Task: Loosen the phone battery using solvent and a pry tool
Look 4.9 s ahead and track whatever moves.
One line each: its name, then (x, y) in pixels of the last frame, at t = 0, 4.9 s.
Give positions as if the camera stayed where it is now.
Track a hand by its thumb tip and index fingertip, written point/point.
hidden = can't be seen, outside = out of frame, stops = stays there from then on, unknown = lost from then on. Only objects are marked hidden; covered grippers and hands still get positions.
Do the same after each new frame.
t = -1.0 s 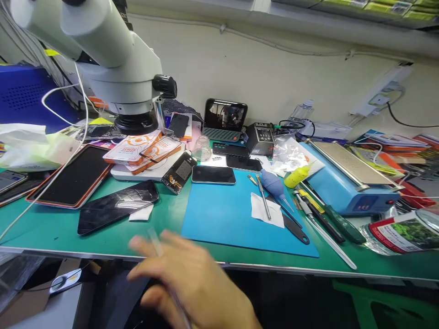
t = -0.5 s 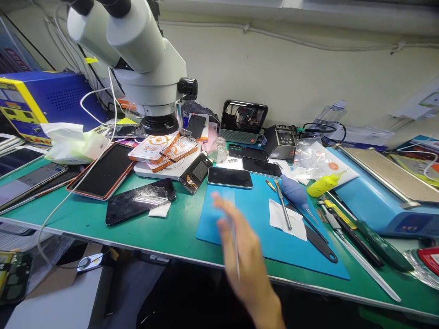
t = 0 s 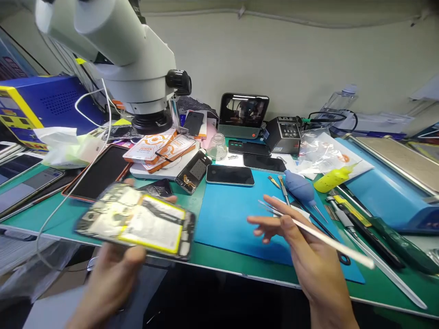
long metal tweezers: (317, 234) (276, 220)
right hand: (282, 212)/(262, 200) (249, 212)/(241, 233)

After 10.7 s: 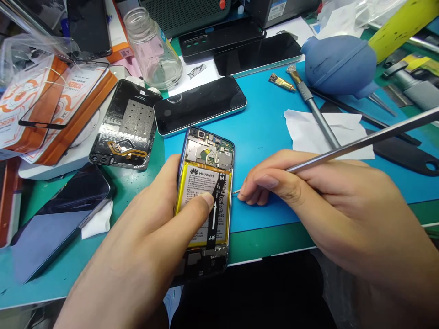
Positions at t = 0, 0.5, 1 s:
long metal tweezers: (340, 152) (349, 152) (380, 148)

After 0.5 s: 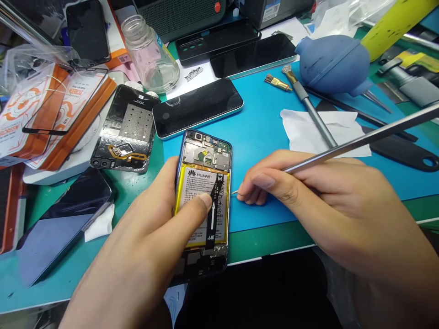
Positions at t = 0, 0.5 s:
long metal tweezers: (340, 150) (369, 145)
left hand: (213, 172)/(207, 152) (206, 196)/(198, 168)

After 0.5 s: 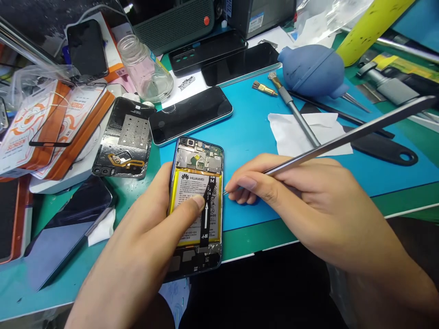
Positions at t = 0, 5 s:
long metal tweezers: (331, 146) (310, 148)
right hand: (230, 172)/(231, 199) (246, 155)/(232, 184)

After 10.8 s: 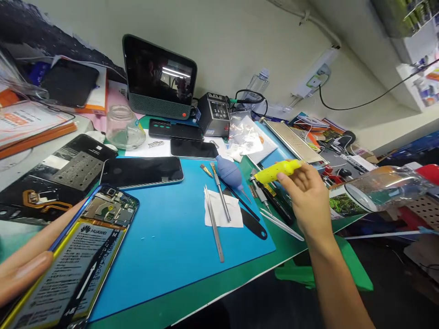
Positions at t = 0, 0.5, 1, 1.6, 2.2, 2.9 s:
opened blue Huawei phone: hidden hidden (52, 277) (24, 273) (24, 269) (43, 271)
yellow needle-tip solvent bottle: (278, 171) (256, 158) (201, 220) (174, 249) (170, 248) (167, 266)
right hand: (278, 169)/(282, 159) (253, 156)/(260, 146) (195, 235)/(199, 198) (168, 255)/(154, 236) (164, 255)/(150, 233) (164, 267)/(144, 255)

